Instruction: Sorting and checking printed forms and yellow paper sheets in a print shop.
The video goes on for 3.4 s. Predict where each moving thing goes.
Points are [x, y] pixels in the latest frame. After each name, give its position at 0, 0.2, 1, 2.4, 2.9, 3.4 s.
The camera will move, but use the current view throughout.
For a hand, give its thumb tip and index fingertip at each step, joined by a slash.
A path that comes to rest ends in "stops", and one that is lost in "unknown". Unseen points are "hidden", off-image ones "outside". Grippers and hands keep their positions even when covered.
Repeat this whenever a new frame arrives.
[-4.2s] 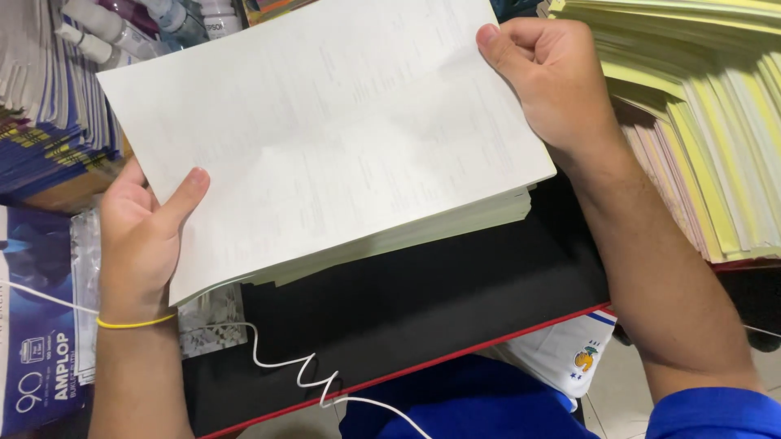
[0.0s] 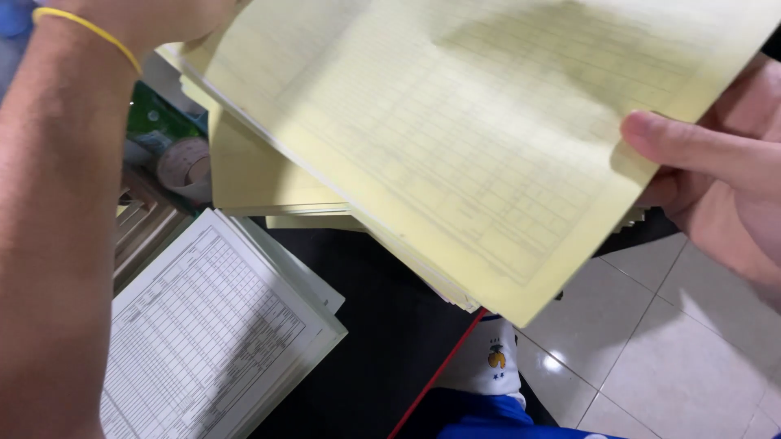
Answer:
bundle of yellow and white printed forms: [488, 104] [435, 126] [405, 132] hidden hidden [240, 237]
right hand: [627, 128]/[603, 41] [603, 145]/[588, 80] [691, 143]/[706, 85] unknown

